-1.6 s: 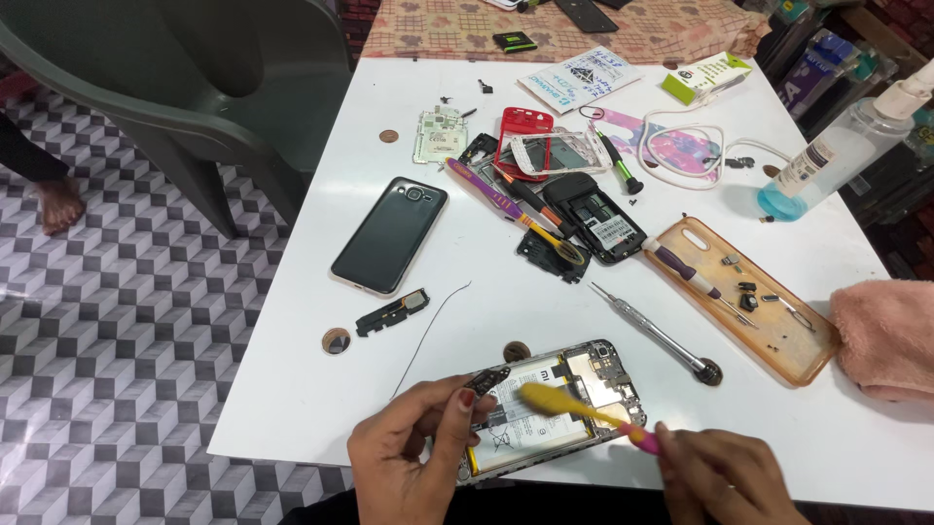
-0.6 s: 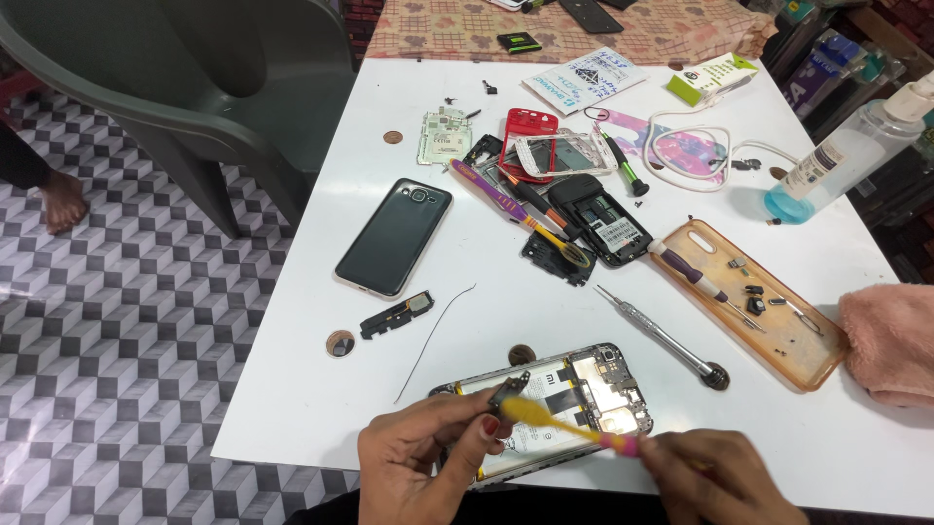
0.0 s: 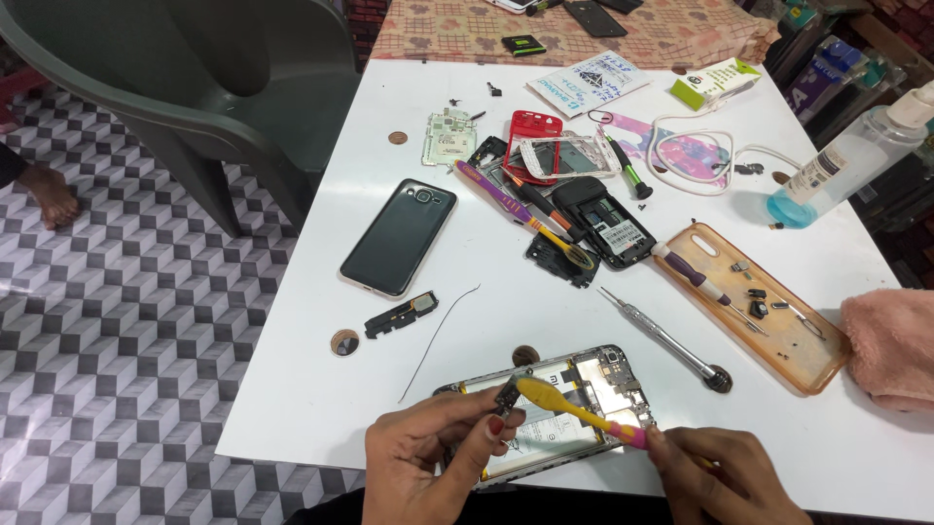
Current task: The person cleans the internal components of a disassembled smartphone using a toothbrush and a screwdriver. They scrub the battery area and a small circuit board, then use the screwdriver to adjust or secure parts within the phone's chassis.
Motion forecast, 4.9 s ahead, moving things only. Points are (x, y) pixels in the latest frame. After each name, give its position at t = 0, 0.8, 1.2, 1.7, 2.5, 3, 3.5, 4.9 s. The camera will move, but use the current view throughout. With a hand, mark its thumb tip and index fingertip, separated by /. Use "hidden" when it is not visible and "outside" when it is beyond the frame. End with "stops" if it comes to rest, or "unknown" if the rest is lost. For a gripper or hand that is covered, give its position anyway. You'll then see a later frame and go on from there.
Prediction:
yellow and pink toothbrush: (642, 439) (640, 445) (618, 457) (617, 456) (629, 448) (617, 455) (611, 465) (611, 461)
left hand: (493, 420)/(501, 396) (483, 415)/(494, 391) (478, 406)/(490, 385) (479, 406)/(493, 386) (483, 413)/(495, 386) (471, 405)/(494, 386) (476, 417)/(496, 379) (469, 416)/(494, 383)
right hand: (662, 463)/(651, 435) (657, 472)/(646, 441) (644, 491)/(633, 462) (646, 492)/(631, 458) (660, 479)/(645, 448) (646, 476)/(633, 443) (640, 494)/(633, 459) (626, 479)/(618, 456)

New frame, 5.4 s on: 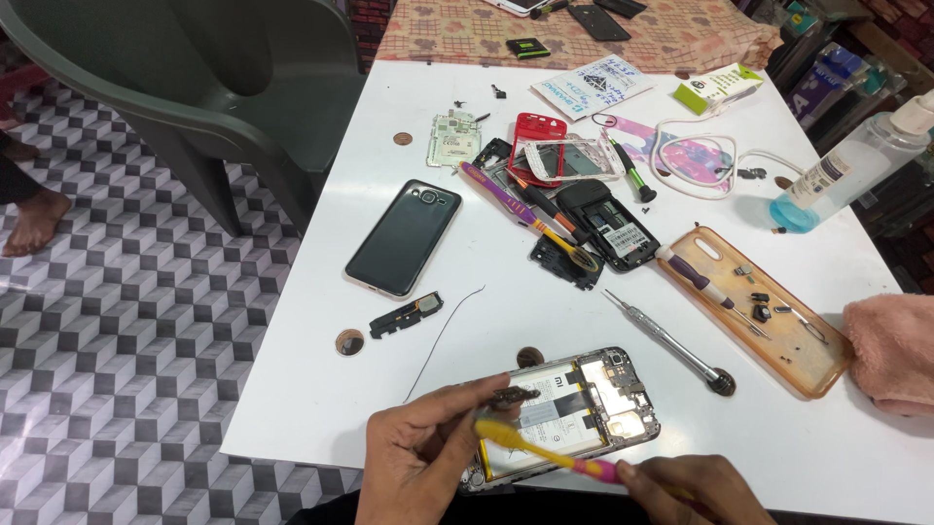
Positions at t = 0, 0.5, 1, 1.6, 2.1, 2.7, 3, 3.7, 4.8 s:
yellow and pink toothbrush: (607, 471) (612, 470) (622, 459) (707, 444) (682, 478) (729, 500) (731, 500) (678, 509) (674, 475)
small dark circuit board: (509, 397) (511, 399) (511, 386) (494, 414) (641, 488) (654, 501) (655, 500) (555, 440) (561, 438)
left hand: (474, 422)/(500, 385) (475, 421)/(500, 385) (482, 420)/(499, 385) (493, 417)/(503, 386) (645, 503)/(642, 492) (635, 521)/(634, 501) (644, 519)/(646, 495) (533, 459)/(531, 443) (542, 454)/(541, 439)
right hand: (637, 490)/(643, 502) (631, 490)/(626, 467) (648, 483)/(640, 458) (693, 467)/(716, 426) (667, 483)/(663, 465) (686, 486)/(687, 468) (680, 500)/(680, 480) (694, 500)/(693, 489) (695, 509)/(683, 475)

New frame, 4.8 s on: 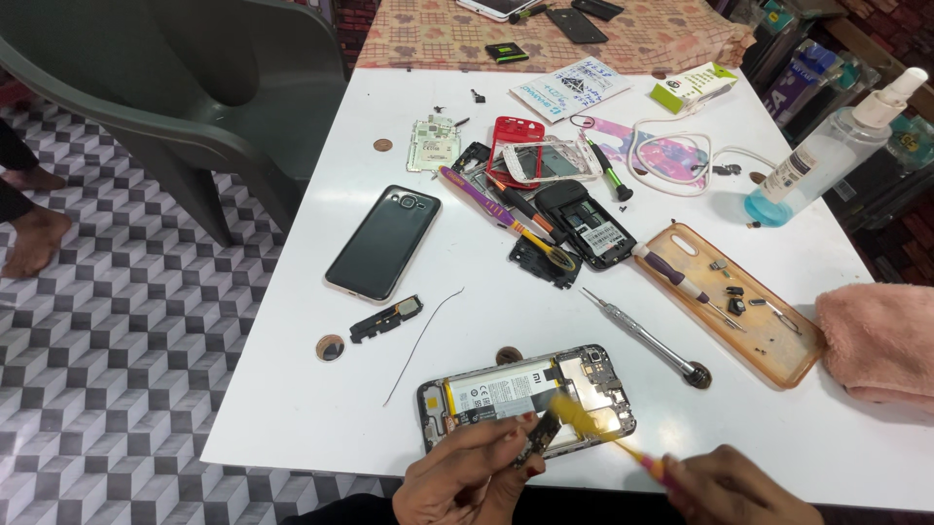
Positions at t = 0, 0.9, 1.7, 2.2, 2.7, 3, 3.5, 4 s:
yellow and pink toothbrush: (657, 470) (661, 516) (655, 507) (644, 518) (642, 517) (626, 518) (598, 517) (666, 510)
small dark circuit board: (539, 436) (535, 469) (538, 459) (531, 468) (531, 476) (530, 487) (505, 487) (512, 486)
left hand: (520, 452)/(519, 438) (529, 468)/(547, 419) (550, 476)/(552, 409) (539, 495)/(540, 422) (539, 505)/(535, 437) (524, 518)/(533, 448) (503, 514)/(497, 440) (509, 514)/(501, 456)
right hand: (677, 502)/(665, 469) (673, 497)/(666, 483) (673, 498)/(668, 483) (667, 503)/(663, 489) (665, 502)/(662, 488) (656, 503)/(654, 487) (659, 504)/(658, 488) (674, 498)/(677, 481)

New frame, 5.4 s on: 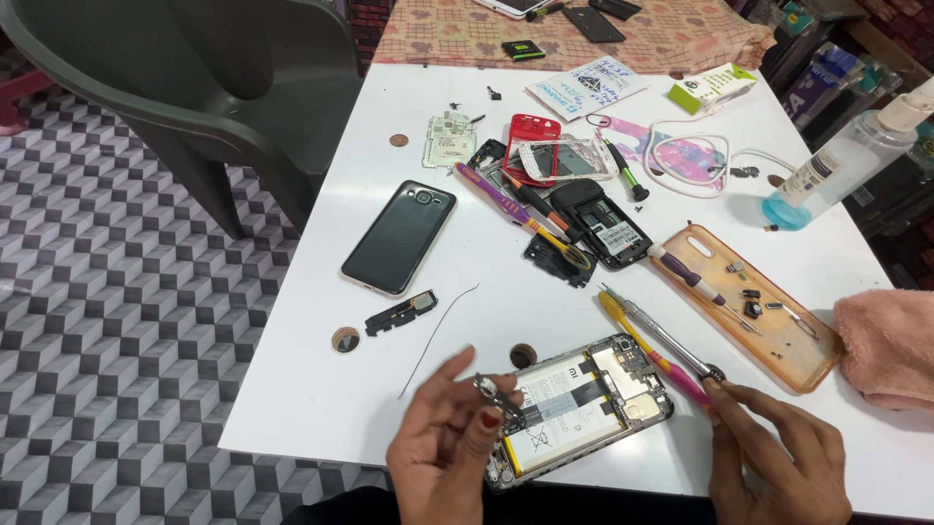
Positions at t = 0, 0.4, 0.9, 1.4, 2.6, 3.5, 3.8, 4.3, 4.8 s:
small dark circuit board: (498, 401) (508, 412) (553, 463) (595, 510) (483, 443) (489, 446) (480, 446) (487, 446) (479, 445)
opened smartphone with exposed battery: (566, 410) (566, 410) (566, 410) (566, 410) (545, 409) (552, 405) stops
left hand: (488, 403)/(467, 355) (494, 406)/(497, 374) (569, 515)/(579, 523) (572, 492)/(576, 479) (464, 446)/(492, 430) (474, 441)/(494, 420) (452, 433)/(470, 413) (473, 436)/(488, 420) (471, 471)/(477, 435)
right hand: (721, 426)/(714, 390) (752, 441)/(760, 422) (622, 524)/(628, 512) (620, 516)/(627, 495) (604, 453)/(609, 437) (593, 455)/(595, 436) (593, 456)/(596, 437) (593, 454)/(594, 436) (574, 475)/(579, 465)

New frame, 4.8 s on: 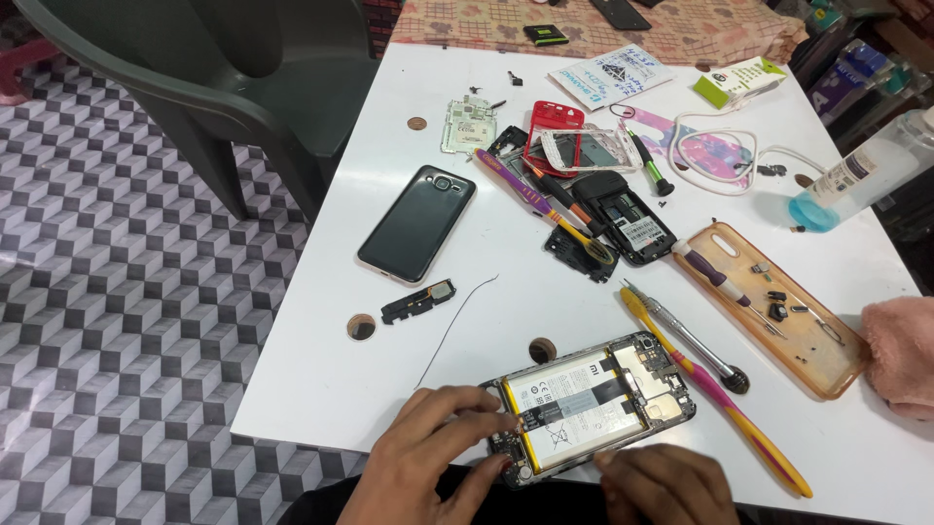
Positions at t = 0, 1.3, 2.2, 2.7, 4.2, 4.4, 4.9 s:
left hand: (496, 468)/(503, 432) (490, 466)/(499, 445) (482, 455)/(496, 442) (478, 461)/(501, 440) (477, 458)/(504, 433) (477, 458)/(503, 434) (514, 497)/(498, 426)
right hand: (597, 475)/(604, 465) (521, 496)/(528, 452) (537, 499)/(531, 459) (528, 493)/(522, 461) (543, 491)/(528, 461) (544, 486)/(535, 456) (548, 483)/(542, 442)

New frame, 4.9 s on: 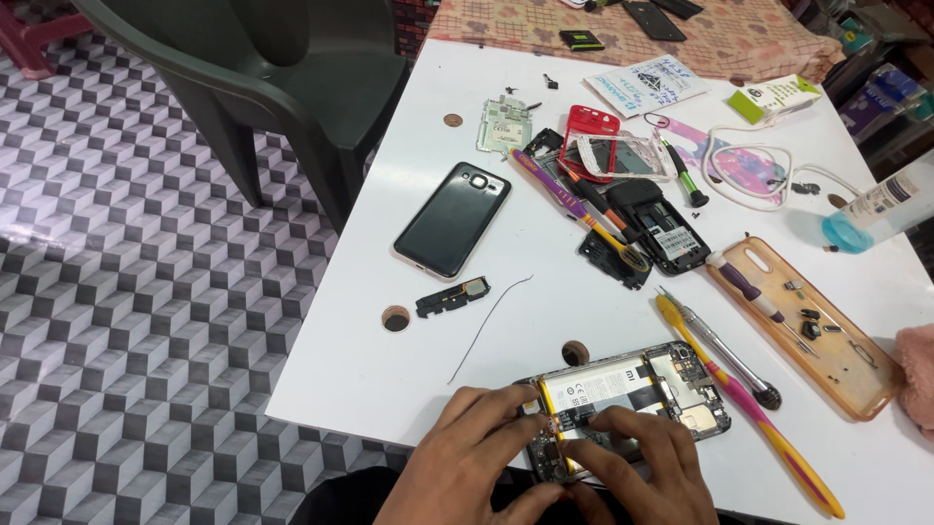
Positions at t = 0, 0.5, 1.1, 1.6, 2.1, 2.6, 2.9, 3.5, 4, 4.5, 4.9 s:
yellow and pink toothbrush: (743, 400) (743, 400) (743, 400) (743, 400) (743, 400) (743, 400) (743, 400) (743, 400) (756, 410) (831, 411) (794, 407)
small dark circuit board: (543, 451) (541, 453) (541, 455) (543, 454) (547, 449) (541, 441) (541, 441) (566, 444) (585, 447) stops
left hand: (552, 496)/(536, 425) (553, 495)/(543, 438) (552, 497)/(540, 442) (557, 498)/(541, 442) (538, 472)/(545, 423) (494, 436)/(533, 406) (491, 409)/(513, 388) (584, 483)/(560, 385) (595, 491)/(576, 448) (467, 330)/(442, 309) (472, 329)/(453, 322)
right hand: (577, 486)/(574, 443) (573, 487)/(563, 457) (571, 484)/(559, 452) (577, 490)/(567, 456) (572, 485)/(568, 447) (563, 483)/(597, 439) (624, 483)/(680, 446) (824, 436)/(870, 411) (767, 436)/(794, 393) (843, 438)/(884, 399) (834, 463)/(810, 398)

